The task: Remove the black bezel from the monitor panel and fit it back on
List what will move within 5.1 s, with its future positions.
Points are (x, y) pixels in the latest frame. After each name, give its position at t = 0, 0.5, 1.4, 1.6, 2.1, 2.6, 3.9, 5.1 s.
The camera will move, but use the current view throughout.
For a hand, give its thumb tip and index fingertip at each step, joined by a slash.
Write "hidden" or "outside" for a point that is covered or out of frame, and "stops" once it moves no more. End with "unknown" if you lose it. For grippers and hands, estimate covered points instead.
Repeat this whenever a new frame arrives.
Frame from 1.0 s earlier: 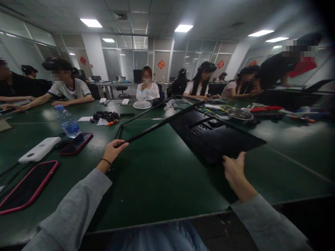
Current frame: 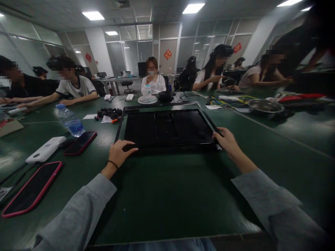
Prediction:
black monitor bezel frame: (165, 125) (166, 130) (168, 131) (166, 132) (162, 133) (162, 135) (162, 132) (162, 132)
black monitor panel: (167, 129) (167, 129) (168, 132) (167, 132) (163, 133) (163, 136) (162, 133) (162, 133)
left hand: (136, 148)/(133, 145) (139, 152)/(138, 147) (127, 145)/(124, 140) (122, 143)/(120, 138) (121, 141)/(116, 141) (120, 143)/(116, 145) (138, 138)/(133, 126) unknown
right hand: (212, 132)/(213, 130) (215, 140)/(214, 134) (212, 135)/(213, 130) (209, 136)/(211, 131) (207, 135)/(207, 131) (208, 137)/(208, 133) (185, 134)/(192, 119) unknown

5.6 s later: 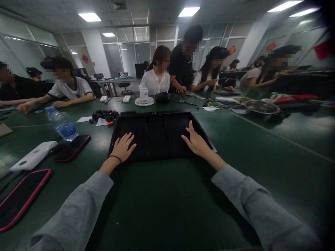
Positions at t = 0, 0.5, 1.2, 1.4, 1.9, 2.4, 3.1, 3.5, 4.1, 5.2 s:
right hand: (183, 136)/(190, 121) (183, 137)/(190, 121) (184, 136)/(192, 120) (183, 136)/(192, 121) (184, 136)/(190, 121) (183, 137)/(183, 126) (184, 137)/(183, 126) (184, 137)/(182, 131) (184, 137)/(182, 131) (185, 136)/(186, 123)

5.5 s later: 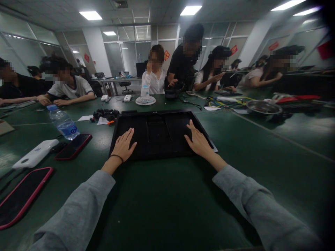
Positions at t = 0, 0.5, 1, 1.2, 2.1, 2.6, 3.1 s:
left hand: (136, 142)/(135, 130) (136, 143)/(136, 134) (135, 142)/(136, 132) (135, 142)/(134, 129) (137, 144)/(137, 135) (130, 138)/(127, 125) (114, 142)/(113, 142)
right hand: (186, 136)/(186, 123) (185, 136)/(187, 123) (185, 136)/(184, 126) (185, 135)/(189, 122) (182, 138)/(183, 127) (197, 130)/(206, 118) (200, 145)/(197, 134)

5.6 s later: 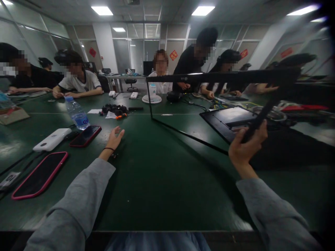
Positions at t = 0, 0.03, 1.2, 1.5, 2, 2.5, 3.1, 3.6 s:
black monitor bezel frame: (212, 108) (208, 109) (170, 116) (173, 118) (178, 116) (172, 118) (172, 116) (170, 117)
left hand: (124, 130)/(120, 127) (124, 130)/(119, 126) (125, 127)/(123, 136) (123, 126)/(121, 137) (123, 125)/(121, 138) (125, 128)/(125, 138) (130, 131)/(129, 134) (128, 130)/(128, 134)

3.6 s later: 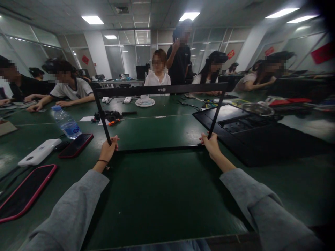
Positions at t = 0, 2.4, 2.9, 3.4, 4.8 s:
black monitor bezel frame: (160, 120) (158, 133) (158, 122) (162, 123) (161, 134)
black monitor panel: (248, 132) hidden hidden (162, 133) (162, 135)
left hand: (119, 136)/(119, 140) (134, 151)/(132, 149) (129, 144)/(127, 142) (129, 144)/(126, 142) (119, 144)/(119, 140)

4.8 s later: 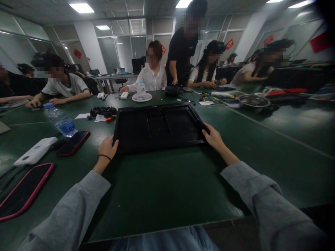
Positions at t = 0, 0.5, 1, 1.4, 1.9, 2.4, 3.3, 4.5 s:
left hand: (117, 140)/(116, 136) (120, 140)/(118, 138) (118, 140)/(114, 136) (123, 139)/(116, 128) (122, 139)/(120, 130) (117, 139)/(114, 137) (122, 142)/(122, 135) (122, 142)/(122, 136)

